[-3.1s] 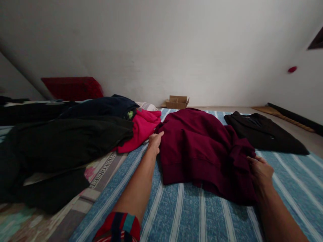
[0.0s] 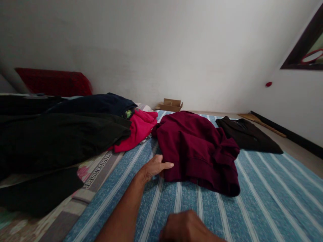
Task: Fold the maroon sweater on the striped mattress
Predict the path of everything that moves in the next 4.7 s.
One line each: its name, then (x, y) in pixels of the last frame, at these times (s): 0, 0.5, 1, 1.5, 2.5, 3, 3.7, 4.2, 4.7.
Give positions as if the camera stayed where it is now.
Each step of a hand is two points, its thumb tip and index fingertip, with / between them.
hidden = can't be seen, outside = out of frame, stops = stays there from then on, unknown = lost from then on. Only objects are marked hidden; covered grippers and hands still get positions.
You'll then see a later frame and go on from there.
maroon sweater: (194, 148) (190, 146) (190, 145) (192, 153) (201, 147) (197, 149) (193, 152) (190, 152) (189, 150)
left hand: (174, 166)/(172, 165) (157, 154)/(161, 149) (156, 160)/(160, 154) (163, 162)/(164, 163) (169, 144)/(165, 146) unknown
right hand: (168, 230)/(166, 236) (195, 184)/(191, 165) (206, 183)/(199, 180) (188, 191)/(177, 172) (208, 151)/(205, 151) unknown

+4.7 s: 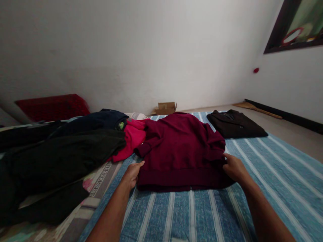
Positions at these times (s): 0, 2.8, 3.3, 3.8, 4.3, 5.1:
maroon sweater: (181, 149) (180, 143) (185, 143) (182, 151) stops
right hand: (227, 166)/(220, 158) (233, 116)/(234, 113) (247, 119)/(248, 115) (211, 161)/(207, 159) (229, 193)/(212, 182) (234, 187)/(219, 179)

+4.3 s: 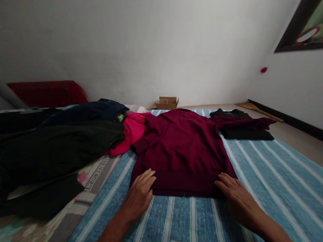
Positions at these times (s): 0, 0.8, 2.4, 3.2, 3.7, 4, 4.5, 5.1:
maroon sweater: (184, 149) (184, 148) (185, 157) stops
left hand: (148, 190)/(158, 179) (146, 188)/(150, 176) (115, 209)/(125, 196) (132, 209)/(138, 196) (168, 209)/(172, 210) (164, 212)/(173, 210) (164, 212)/(167, 217) (180, 181)/(183, 173)
right hand: (231, 196)/(213, 184) (237, 190)/(221, 181) (263, 223)/(248, 211) (230, 218)/(220, 208) (204, 213)/(202, 219) (205, 211)/(200, 216) (208, 216)/(204, 224) (203, 167)/(203, 171)

